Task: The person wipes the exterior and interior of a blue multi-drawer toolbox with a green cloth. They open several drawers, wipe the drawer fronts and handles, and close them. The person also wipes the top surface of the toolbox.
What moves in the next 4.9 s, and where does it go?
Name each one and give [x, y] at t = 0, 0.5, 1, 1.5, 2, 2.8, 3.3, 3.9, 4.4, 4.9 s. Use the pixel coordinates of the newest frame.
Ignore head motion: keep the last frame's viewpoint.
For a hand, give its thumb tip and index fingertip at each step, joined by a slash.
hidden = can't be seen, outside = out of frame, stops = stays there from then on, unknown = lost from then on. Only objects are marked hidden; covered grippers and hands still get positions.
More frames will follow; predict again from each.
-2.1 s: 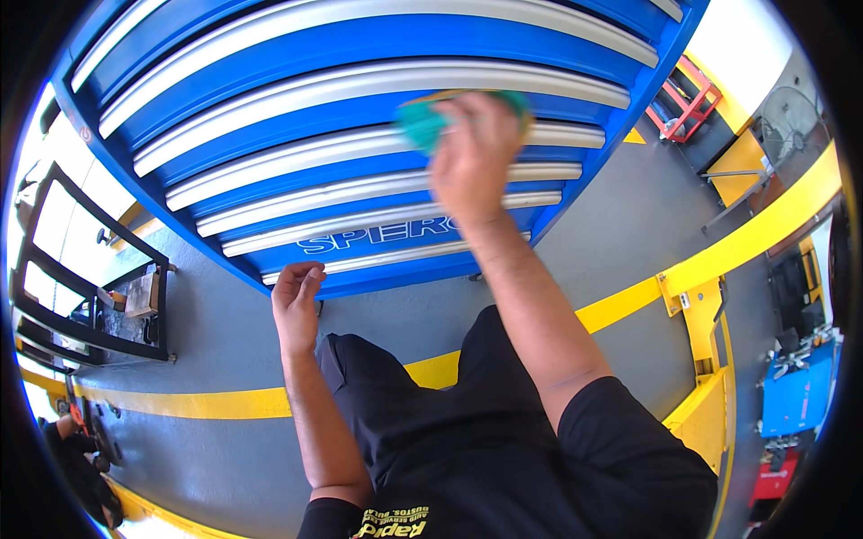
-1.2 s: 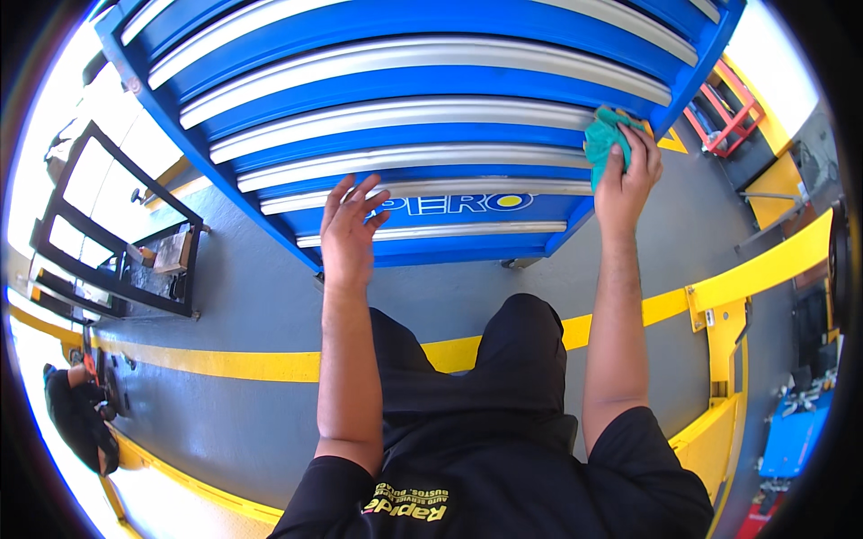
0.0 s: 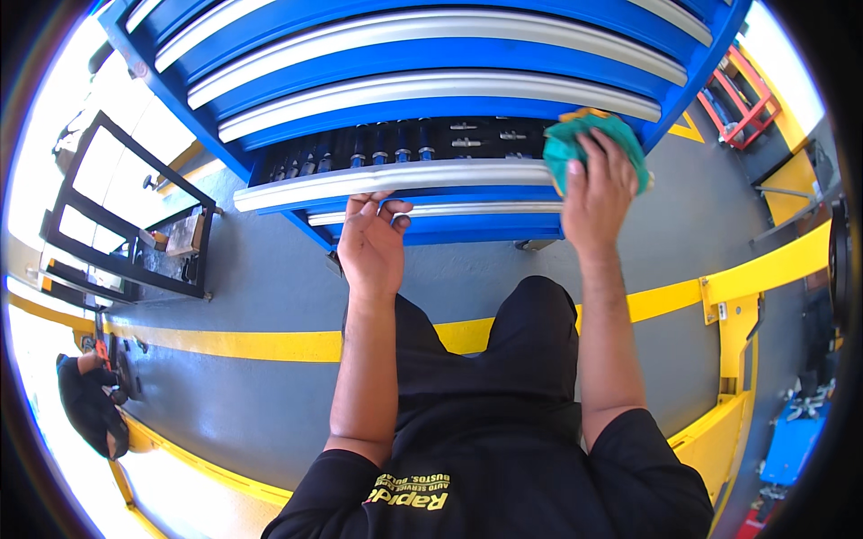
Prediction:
green and yellow cloth: [591, 148] [502, 149] [337, 165] [340, 162] [381, 167] [382, 175] [373, 183] [269, 209] [498, 196] [361, 204]
shallow blue drawer of sockets and wrenches: [425, 162] [405, 165] [458, 144] [415, 160] [434, 164] [432, 176] [429, 169] [415, 156] [434, 153] [459, 129]
left hand: [362, 208]/[376, 187] [524, 148]/[495, 101] [377, 156]/[355, 148] [374, 180]/[347, 154] [397, 178]/[390, 160] [412, 181]/[395, 168] [383, 198]/[375, 179] [273, 223]/[267, 198] [514, 215]/[507, 189] [372, 231]/[351, 201]
right hand: [571, 160]/[583, 136] [503, 190]/[509, 171] [597, 187]/[603, 163] [591, 177]/[593, 158] [590, 180]/[595, 165] [588, 194]/[598, 175] [587, 198]/[594, 181] [592, 205]/[597, 187] [611, 207]/[603, 191] [616, 213]/[609, 203]

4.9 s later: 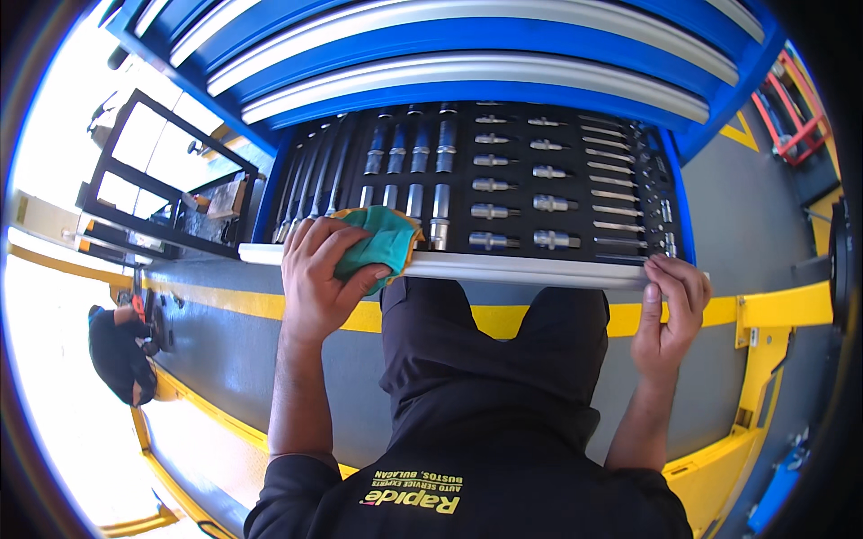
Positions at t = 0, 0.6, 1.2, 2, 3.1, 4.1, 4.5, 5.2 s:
green and yellow cloth: [375, 240] [634, 254] [295, 242] [405, 216] [423, 219] [400, 136] [376, 126] [462, 97]
shallow blue drawer of sockets and wrenches: [472, 195] [457, 180] [455, 194] [456, 244] [450, 242] [448, 248] [436, 245] [457, 244]
left hand: [386, 269]/[365, 237] [659, 284]/[652, 264] [304, 247]/[289, 240] [420, 300]/[452, 204] [332, 288]/[320, 248] [324, 311]/[319, 263] stops
right hand: [652, 282]/[649, 267] [712, 242]/[721, 194] [583, 239]/[588, 207] [572, 365]/[575, 320] [411, 278]/[386, 218] [406, 152]/[401, 116] [358, 143]/[354, 107] [478, 135]/[445, 124]

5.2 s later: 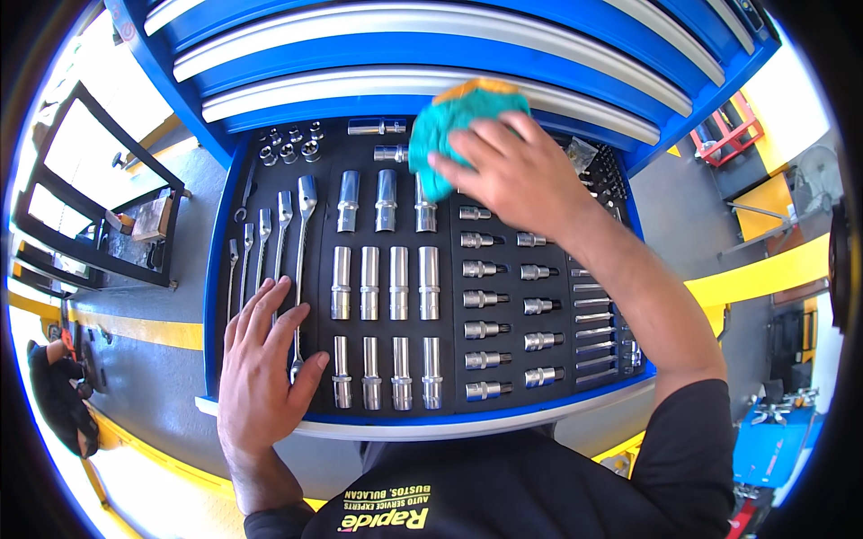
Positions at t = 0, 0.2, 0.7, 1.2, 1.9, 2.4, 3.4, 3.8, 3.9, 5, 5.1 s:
green and yellow cloth: [461, 131] [511, 135] [541, 148] [453, 137] [484, 127] [484, 142] [467, 162] [523, 152] [513, 150] [588, 173] [598, 170]
shallow blue drawer of sockets and wrenches: [431, 276] [428, 278] [436, 271] [417, 190] [430, 145] [425, 164] [437, 146] stops
left hand: [316, 358]/[298, 311] [315, 356]/[297, 310] [318, 343]/[300, 303] [329, 293]/[316, 294] [347, 183]/[335, 150] [350, 180]/[338, 173] [505, 177]/[497, 138] [560, 157]/[573, 146] [545, 155]/[557, 143] [607, 186]/[624, 172] [621, 190]/[641, 176]
right hand: [474, 172]/[439, 157] [521, 160]/[508, 131] [568, 196]/[544, 158] [464, 217]/[453, 149] [512, 194]/[520, 146] [525, 168]/[515, 147] [589, 222]/[590, 209] [476, 339]/[471, 322] [456, 348]/[449, 334] [441, 349]/[435, 340] [440, 351]/[433, 341]

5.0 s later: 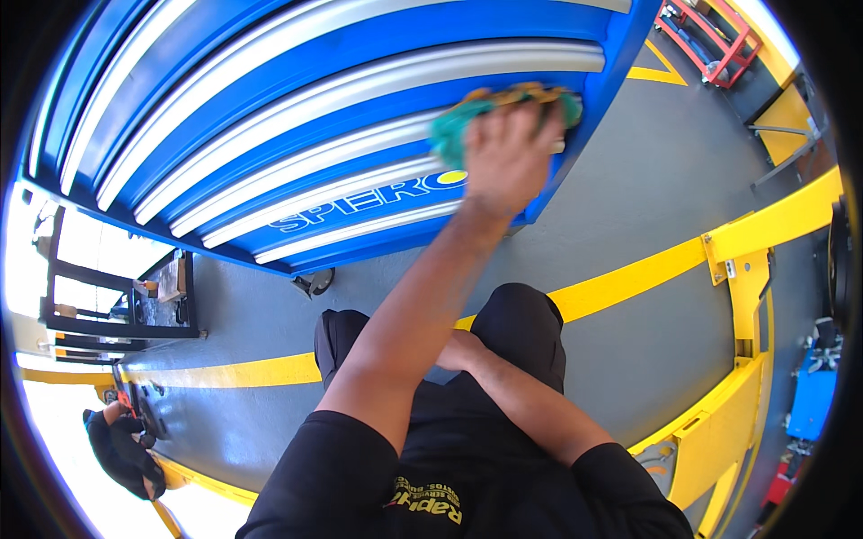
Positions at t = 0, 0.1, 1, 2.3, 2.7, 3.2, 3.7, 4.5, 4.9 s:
green and yellow cloth: [499, 124] [515, 116] [432, 165] [534, 127] [601, 130] [597, 123] [579, 114] [576, 236] [595, 67]
left hand: [533, 131]/[544, 106] [555, 130]/[574, 104] [488, 200]/[466, 145] [551, 153]/[553, 119] [627, 125]/[598, 84] [619, 109]/[598, 81] [604, 122]/[592, 88] [544, 204]/[537, 183] [395, 304]/[394, 298]
right hand: [432, 350]/[427, 341] [431, 352]/[426, 343] [427, 343]/[424, 334] [452, 319]/[452, 303] [470, 315]/[454, 311] [451, 320]/[450, 314] [460, 302]/[450, 294] [631, 240]/[596, 209] [603, 67]/[615, 70]

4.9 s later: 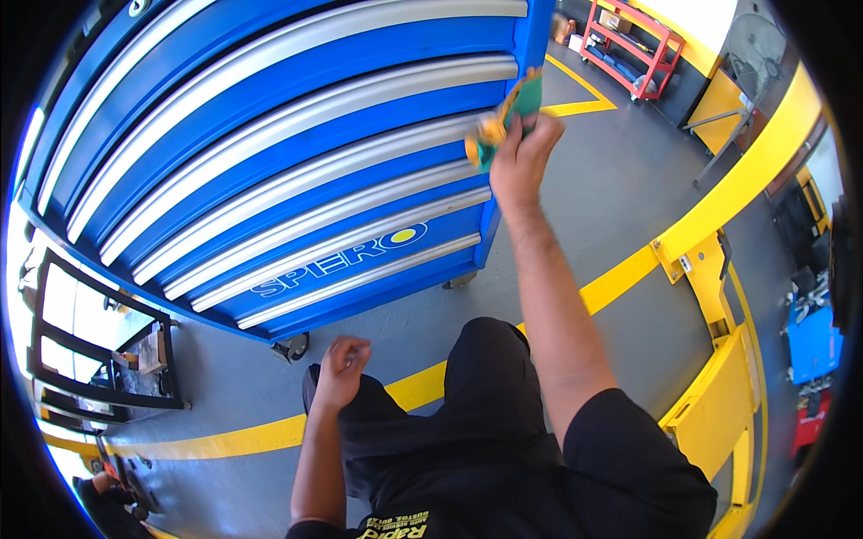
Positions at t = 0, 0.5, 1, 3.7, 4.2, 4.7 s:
green and yellow cloth: [504, 124] [511, 69] [492, 215] [255, 317] [232, 363] [229, 384]
deep blue drawer with SPERO logo: [337, 259] [337, 259] [337, 259] [326, 291] [323, 338] [321, 329]
left hand: [369, 350]/[367, 345] [371, 405]/[362, 397] [374, 377]/[366, 387] [232, 320]/[234, 300] [250, 365]/[226, 353] [247, 368]/[231, 361]
right hand: [510, 122]/[522, 122] [517, 58]/[536, 71] [512, 204]/[506, 192] [601, 37]/[606, 20] unknown

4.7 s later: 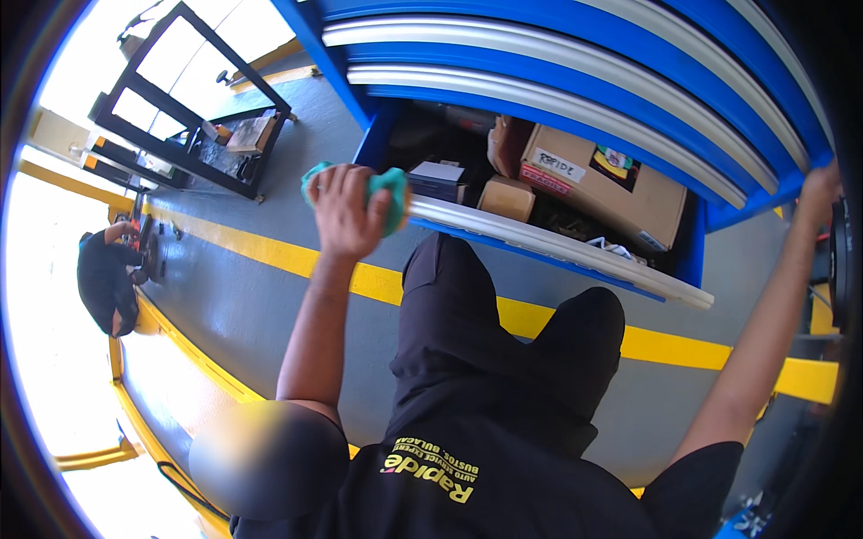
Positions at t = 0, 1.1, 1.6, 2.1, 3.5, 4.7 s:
green and yellow cloth: [361, 197] [353, 203] [372, 210] [455, 227] [425, 221] [422, 218]
deep blue drawer with SPERO logo: [526, 202] [563, 193] [539, 192] [537, 194] [523, 197] [523, 198]
left hand: [399, 191]/[379, 174] [359, 189]/[346, 180] [394, 198]/[378, 185] [497, 243]/[472, 212] [452, 234]/[446, 206] [447, 236]/[441, 207]

